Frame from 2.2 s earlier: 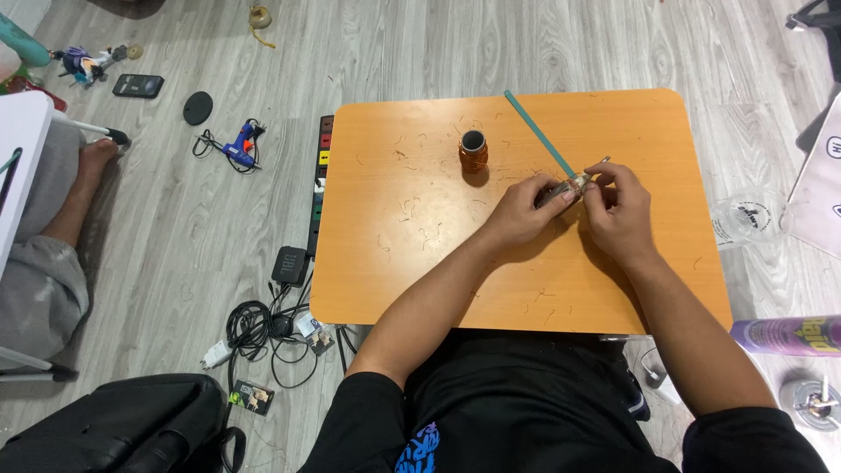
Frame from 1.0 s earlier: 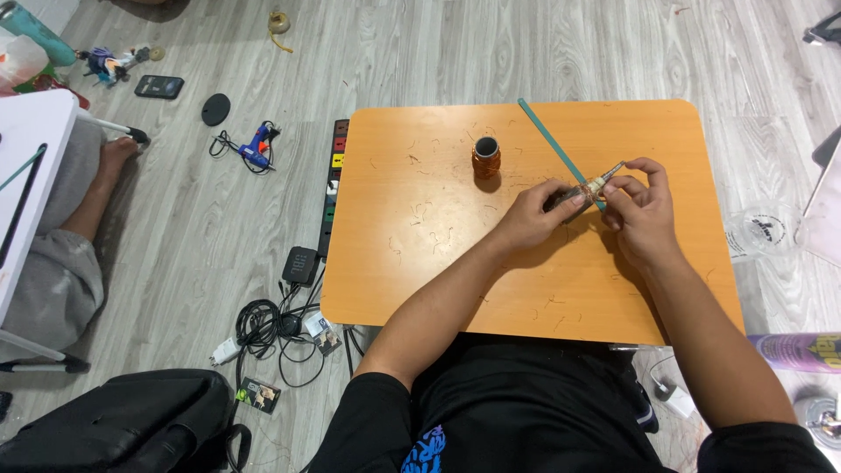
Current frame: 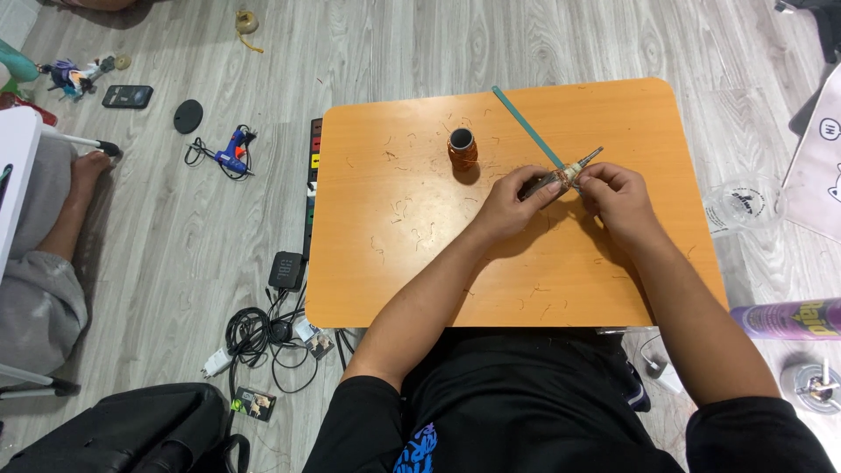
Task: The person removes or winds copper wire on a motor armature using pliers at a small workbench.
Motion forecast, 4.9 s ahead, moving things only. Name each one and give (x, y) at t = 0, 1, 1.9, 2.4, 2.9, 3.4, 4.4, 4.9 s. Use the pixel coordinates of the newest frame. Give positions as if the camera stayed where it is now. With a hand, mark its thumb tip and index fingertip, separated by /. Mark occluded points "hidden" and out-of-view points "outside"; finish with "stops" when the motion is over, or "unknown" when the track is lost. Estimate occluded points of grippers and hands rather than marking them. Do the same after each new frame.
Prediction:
right hand: (583, 180)/(579, 181) (582, 180)/(581, 176) (584, 177)/(584, 176) (564, 184)/(579, 165) stops

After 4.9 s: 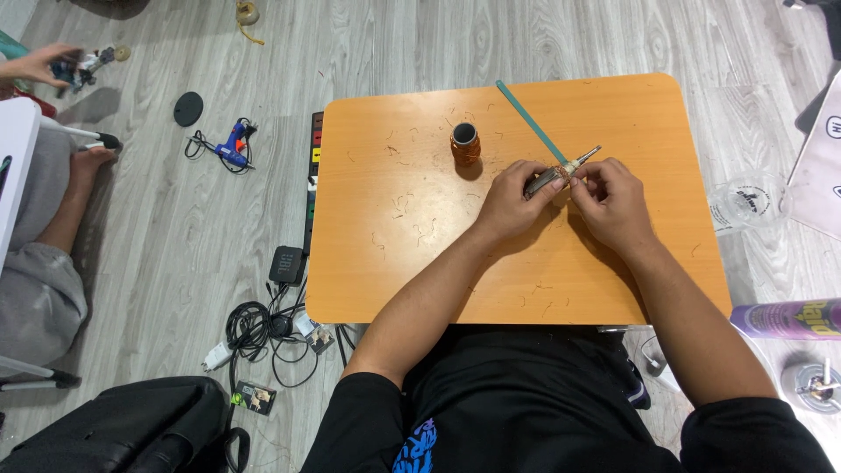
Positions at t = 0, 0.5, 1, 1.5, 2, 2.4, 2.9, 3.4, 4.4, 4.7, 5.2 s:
metal motor armature: (553, 175) (556, 176) (553, 170) (527, 157) (524, 159) (523, 161) (525, 162) (548, 167) (538, 167) (544, 179) (540, 174)
teal hacksaw blade: (543, 135) (543, 135) (543, 135) (543, 135) (543, 141) (550, 126) (587, 108) (524, 130) (533, 129) (541, 120) (532, 132)
left hand: (564, 187)/(551, 179) (567, 189)/(549, 177) (569, 180)/(555, 180) (506, 148)/(539, 158) (500, 144)/(537, 156) (501, 144)/(537, 159) (503, 144)/(539, 162) (539, 154)/(557, 189) (543, 183)/(525, 175) (549, 200)/(534, 179) (547, 180)/(521, 179)
right hand: (572, 181)/(577, 180) (572, 183)/(577, 183) (580, 170)/(585, 167) (596, 188)/(592, 174) (591, 190)/(590, 180) (601, 180)/(599, 173) (604, 167)/(599, 163) (571, 182)/(572, 174) (569, 189)/(558, 162) (574, 183)/(564, 155) (571, 189)/(556, 164)

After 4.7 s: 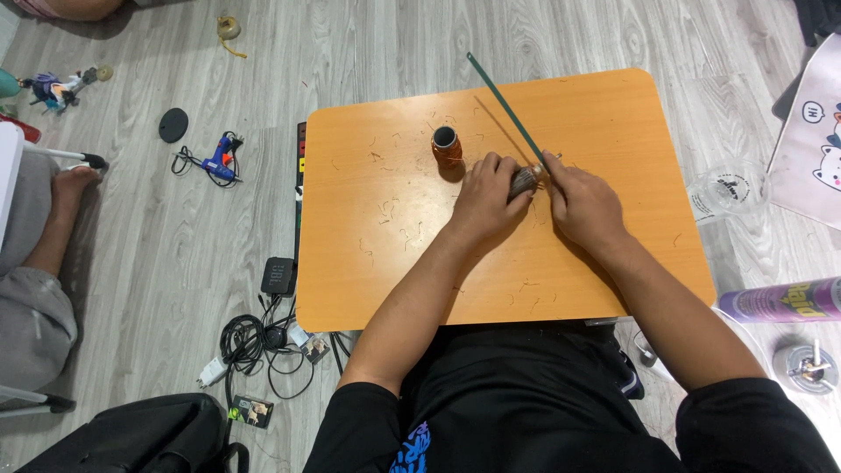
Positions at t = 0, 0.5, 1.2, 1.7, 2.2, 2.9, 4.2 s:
teal hacksaw blade: (516, 121) (509, 133) (510, 138) (513, 141) (508, 133) (511, 140) (513, 129)
left hand: (532, 199)/(516, 179) (529, 179)/(505, 180) (526, 177)/(503, 176) (526, 179)/(505, 178) (533, 181)/(513, 177) (527, 177)/(503, 175) (533, 182)/(515, 176)

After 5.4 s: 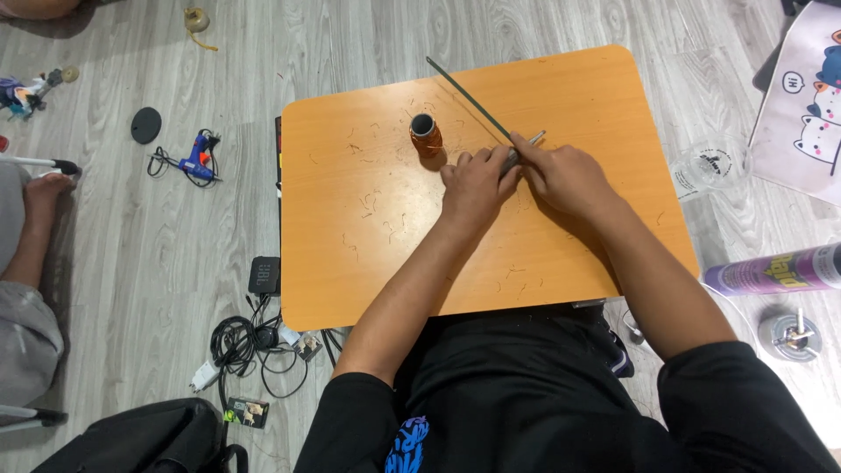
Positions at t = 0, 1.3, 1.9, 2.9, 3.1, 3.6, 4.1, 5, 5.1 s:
teal hacksaw blade: (485, 114) (496, 123) (505, 95) (485, 118) (483, 121) (489, 113) (495, 111) (496, 102) (495, 103)
left hand: (519, 169)/(502, 166) (515, 163)/(497, 161) (516, 162)/(497, 163) (513, 158)/(495, 161) (515, 163)/(496, 167) (519, 165)/(502, 164) (523, 165)/(502, 168) (520, 159)/(504, 159) (515, 153)/(499, 141)
right hand: (529, 168)/(512, 137) (548, 179)/(525, 147) (559, 170)/(538, 134) (538, 179)/(519, 150) (539, 181)/(521, 150) (528, 168)/(512, 136) (543, 176)/(525, 143) (537, 165)/(525, 132) (536, 169)/(521, 137)

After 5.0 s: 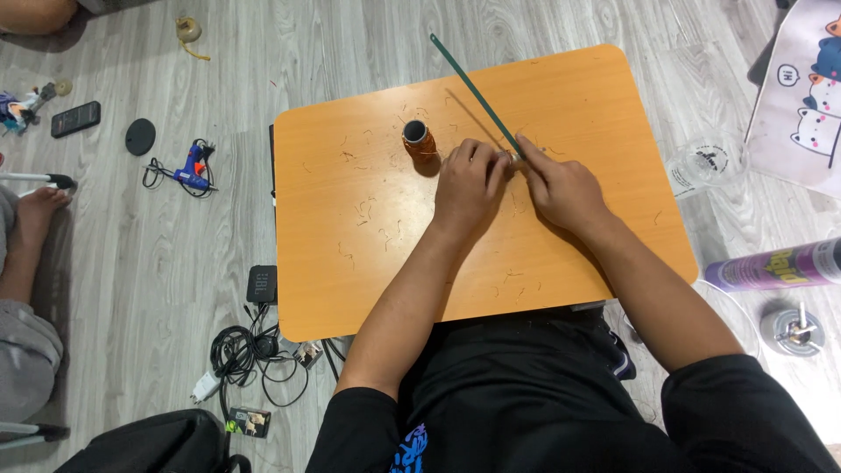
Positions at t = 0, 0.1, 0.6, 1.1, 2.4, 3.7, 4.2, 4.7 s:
teal hacksaw blade: (486, 106) (486, 108) (479, 112) (477, 116) (480, 117) (469, 125) (475, 119) (481, 121)
left hand: (512, 163)/(497, 163) (507, 157)/(491, 145) (509, 165)/(486, 170) (509, 164)/(488, 168) (511, 169)/(493, 165) (507, 178)/(503, 172) (514, 178)/(505, 172) (515, 175)/(510, 172)
right hand: (529, 169)/(517, 136) (529, 172)/(513, 141) (523, 176)/(509, 146) (525, 174)/(506, 143) (530, 178)/(512, 150) (524, 182)/(509, 154) (522, 175)/(510, 150) (524, 174)/(513, 148)

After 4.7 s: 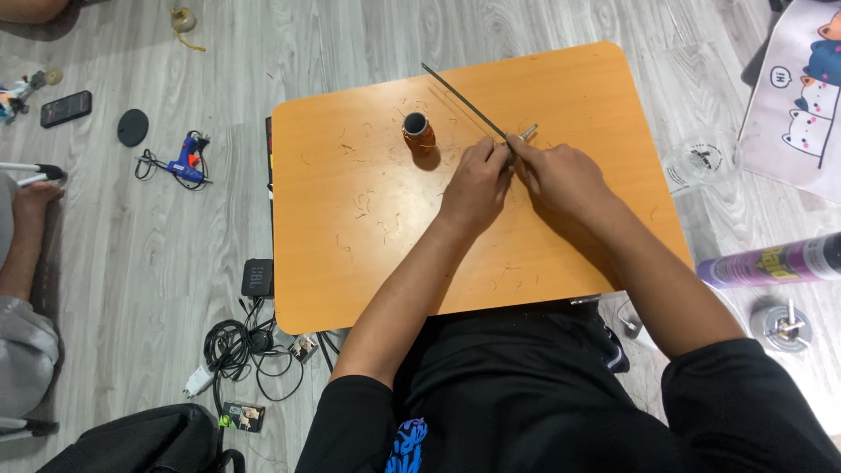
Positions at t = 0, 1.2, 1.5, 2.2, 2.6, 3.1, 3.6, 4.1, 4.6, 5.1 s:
teal hacksaw blade: (478, 113) (478, 104) (473, 111) (483, 113) (473, 110) (477, 106) (480, 98) (495, 75) (520, 79) (535, 92)
left hand: (513, 168)/(508, 165) (520, 167)/(502, 165) (513, 164)/(500, 166) (514, 161)/(499, 164) (514, 162)/(500, 160) (511, 166)/(505, 162) (511, 167)/(506, 160) (514, 167)/(506, 158) (514, 174)/(497, 139) (517, 163)/(503, 139)
right hand: (522, 167)/(511, 141) (523, 165)/(516, 136) (524, 167)/(508, 135) (537, 182)/(523, 149) (528, 168)/(513, 139) (526, 167)/(515, 137) (528, 163)/(517, 130) (533, 142)/(520, 111) (551, 137)/(548, 102) (554, 148)/(555, 127)

